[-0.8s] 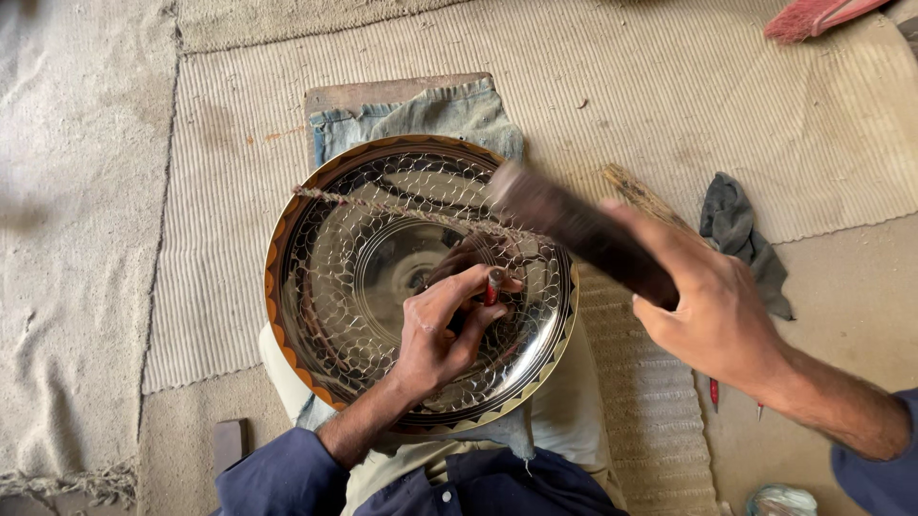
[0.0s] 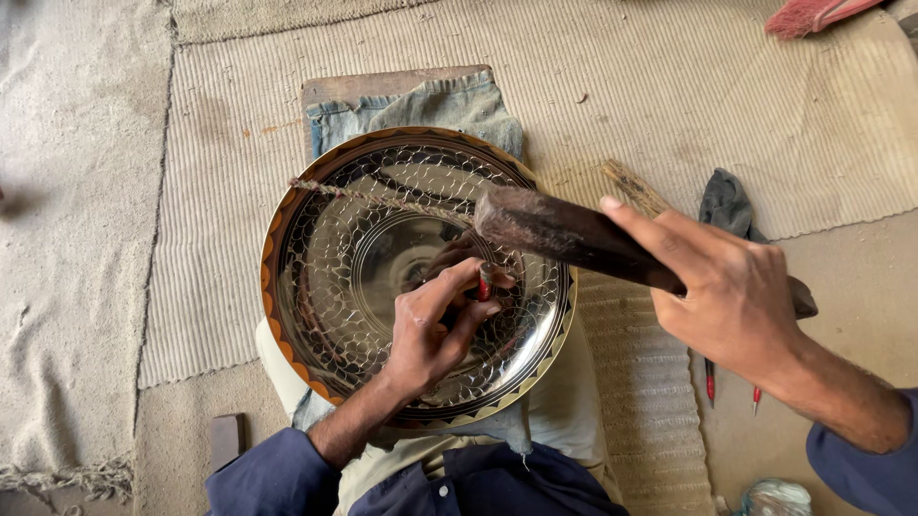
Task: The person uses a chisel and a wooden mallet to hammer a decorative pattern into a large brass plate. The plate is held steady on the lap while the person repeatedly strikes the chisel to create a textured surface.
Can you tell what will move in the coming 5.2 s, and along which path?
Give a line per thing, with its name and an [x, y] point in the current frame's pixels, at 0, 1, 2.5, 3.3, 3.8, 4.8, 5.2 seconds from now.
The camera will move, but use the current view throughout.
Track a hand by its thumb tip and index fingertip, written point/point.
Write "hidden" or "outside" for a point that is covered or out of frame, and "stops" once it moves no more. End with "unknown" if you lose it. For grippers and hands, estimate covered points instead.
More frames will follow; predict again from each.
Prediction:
dark wooden mallet: [631, 252] [594, 242] [677, 333] [603, 201] [598, 305] [604, 340] [650, 278]
small red-handled chisel: [483, 284] [486, 290] [317, 437] [416, 406] [347, 358] [354, 344] [379, 352]
large patterned brass plate: [417, 277] [417, 277] [417, 277] [399, 290] [407, 277] [418, 290] [420, 289]
left hand: [495, 306]/[486, 256] [495, 310]/[491, 268] [339, 442]/[311, 414] [404, 386]/[407, 376] [350, 341]/[341, 335] [356, 338]/[350, 323] [382, 357]/[380, 337]
right hand: [647, 266]/[616, 203] [627, 264]/[613, 201] [596, 371]/[622, 347] [569, 281]/[596, 262] [539, 371]/[558, 361] [537, 395]/[548, 386] [572, 342]/[591, 330]

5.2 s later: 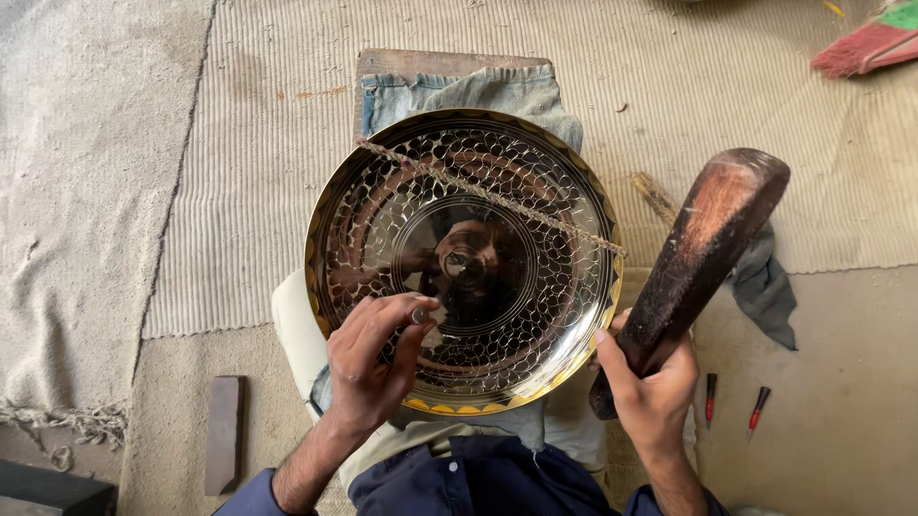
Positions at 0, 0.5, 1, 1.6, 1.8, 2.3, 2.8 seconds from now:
dark wooden mallet: [688, 280] [685, 350] [624, 384] [543, 376] [576, 365] [635, 354] [545, 351]
small red-handled chisel: [419, 318] [430, 307] [452, 330] [453, 332] [455, 323] [460, 333] [463, 333]
left hand: [419, 324]/[423, 302] [433, 334]/[435, 287] [444, 360]/[463, 306] [444, 356]/[471, 315] [449, 355]/[462, 303] [453, 365]/[471, 311] [460, 360]/[482, 307]
right hand: [601, 333]/[622, 324] [596, 369]/[613, 369] [604, 446]/[624, 375] [577, 451]/[568, 366] [582, 423]/[597, 348] [625, 424]/[653, 344] [576, 419]/[590, 341]

